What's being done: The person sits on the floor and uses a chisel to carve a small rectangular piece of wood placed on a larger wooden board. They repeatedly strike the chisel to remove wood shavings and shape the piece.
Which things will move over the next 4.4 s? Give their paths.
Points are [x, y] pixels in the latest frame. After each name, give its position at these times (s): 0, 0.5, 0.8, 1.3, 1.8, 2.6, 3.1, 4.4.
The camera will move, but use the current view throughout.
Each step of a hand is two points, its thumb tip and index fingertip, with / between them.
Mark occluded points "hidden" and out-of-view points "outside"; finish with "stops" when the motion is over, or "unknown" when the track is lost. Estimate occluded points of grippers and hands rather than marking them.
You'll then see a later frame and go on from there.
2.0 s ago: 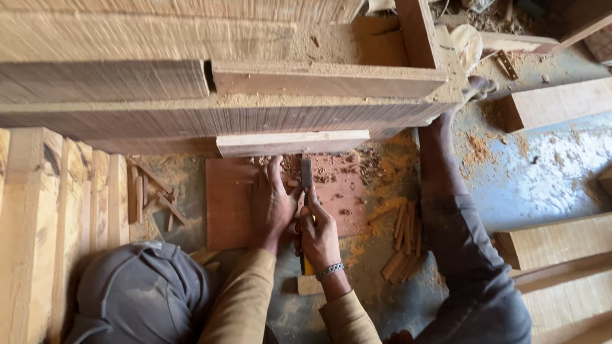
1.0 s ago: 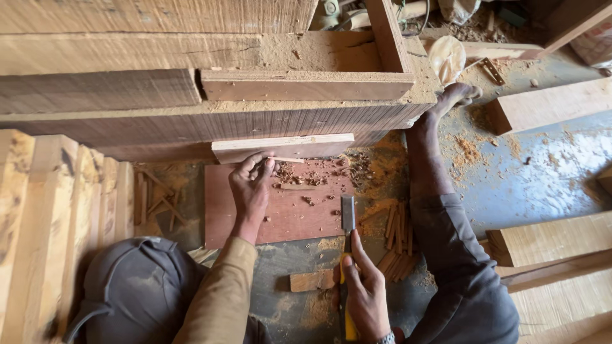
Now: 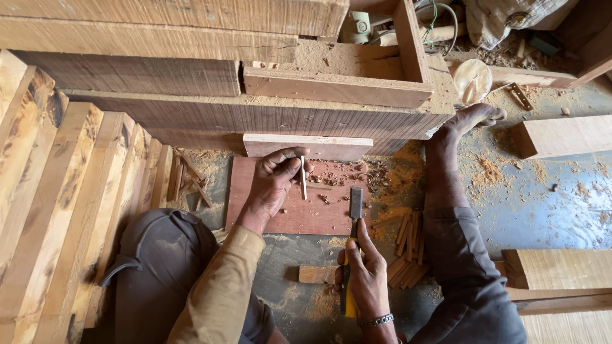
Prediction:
yellow-handled chisel: [353, 247] [364, 244] [433, 231] [497, 269] [466, 259] [406, 241] [395, 239] [376, 238]
thin wooden stick: hidden hidden hidden hidden [364, 209] [299, 167] [308, 167] [302, 164]
left hand: [301, 163]/[305, 154] [262, 157]/[266, 155] [265, 161]/[268, 156] [388, 217]/[398, 218] [363, 206]/[369, 186] [297, 174]/[295, 169] [311, 177]/[302, 176] [294, 178]/[294, 172]
right hand: [350, 242]/[362, 220] [363, 240]/[374, 215] [428, 238]/[456, 209] [488, 271]/[475, 260] [460, 259]/[446, 250] [398, 243]/[391, 237] [387, 241]/[382, 237] [367, 242]/[366, 237]

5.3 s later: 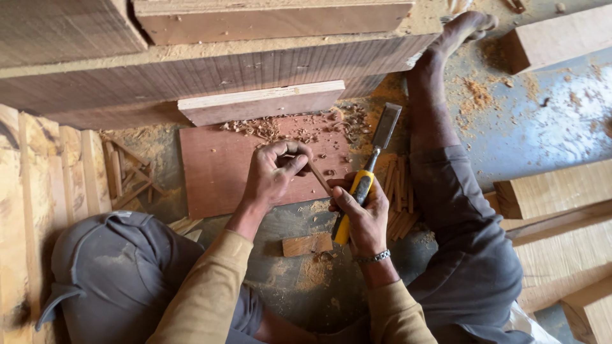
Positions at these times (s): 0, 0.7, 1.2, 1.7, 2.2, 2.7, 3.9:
yellow-handled chisel: [365, 176] [364, 180] [365, 181] [364, 184] [363, 184] [359, 184] [356, 186]
thin wooden stick: [320, 178] [335, 174] [337, 172] [335, 175] [335, 174] [331, 174] [327, 177]
small flat wood strip: hidden hidden [319, 147] [296, 144] [273, 141] [287, 156] [272, 145]
left hand: [306, 158]/[309, 155] [279, 150]/[281, 144] [307, 145]/[308, 154] [221, 145]/[228, 146] [271, 142]/[275, 141] [274, 143]/[278, 153] [261, 152]/[268, 146]
right hand: [337, 189]/[346, 178] [340, 190]/[348, 183] [341, 189]/[348, 184] [342, 192]/[348, 187] [341, 191]/[347, 185] [338, 191]/[342, 186] [334, 194]/[338, 189]

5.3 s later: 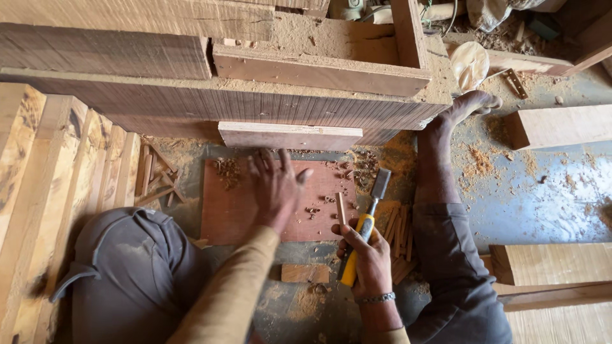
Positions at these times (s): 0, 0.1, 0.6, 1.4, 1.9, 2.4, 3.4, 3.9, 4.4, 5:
yellow-handled chisel: [365, 224] [371, 223] [387, 227] [400, 232] [402, 233] [399, 234] [387, 235] [385, 236] [386, 232] [384, 231]
thin wooden stick: [340, 210] [346, 208] [365, 209] [380, 211] [383, 212] [380, 211] [367, 214] [365, 214] stops
reddish plywood board: [278, 202] [281, 204] [281, 204] [281, 204] [281, 204] [281, 204] [281, 204] [281, 204] [282, 203] [281, 189]
left hand: [309, 167]/[278, 148] [321, 164]/[295, 148] [311, 166]/[299, 152] [351, 167]/[352, 158] [354, 169]/[337, 160] [303, 161]/[294, 160] [305, 174]/[295, 173] [212, 136]/[190, 148] [307, 251]/[312, 189] [277, 206]/[287, 183]
right hand: [345, 228]/[349, 224] [351, 227]/[355, 223] [369, 229]/[373, 224] [386, 229]/[386, 226] [388, 231]/[389, 227] [384, 231]/[385, 228] [373, 234]/[374, 230] stops

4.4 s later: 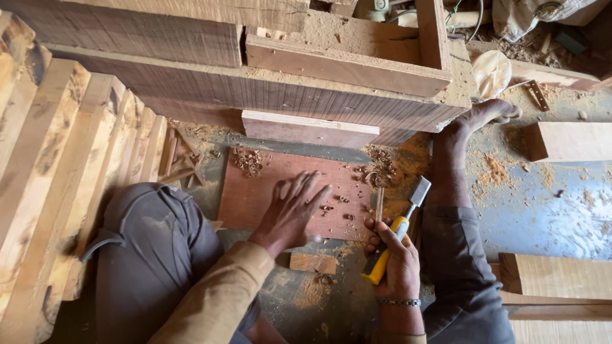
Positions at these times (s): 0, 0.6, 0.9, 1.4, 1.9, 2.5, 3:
yellow-handled chisel: [398, 227] [396, 226] [393, 225] [388, 222] [368, 216] [381, 215] [368, 216]
thin wooden stick: [380, 205] [377, 205] [375, 203] [368, 203] [340, 210] [298, 150] [307, 160]
reddish plywood board: [296, 194] [296, 181] stops
left hand: [318, 241]/[327, 182] [291, 197]/[304, 175] [288, 191]/[299, 168] [301, 164]/[302, 161] [332, 201]/[339, 195] [286, 147]/[286, 139] [306, 170]/[305, 169]
right hand: [384, 226]/[386, 222] [382, 226]/[384, 223] [380, 224]/[382, 221] [371, 223]/[374, 219] [346, 226]/[350, 220] [358, 220]/[361, 219] [349, 223]/[354, 220]

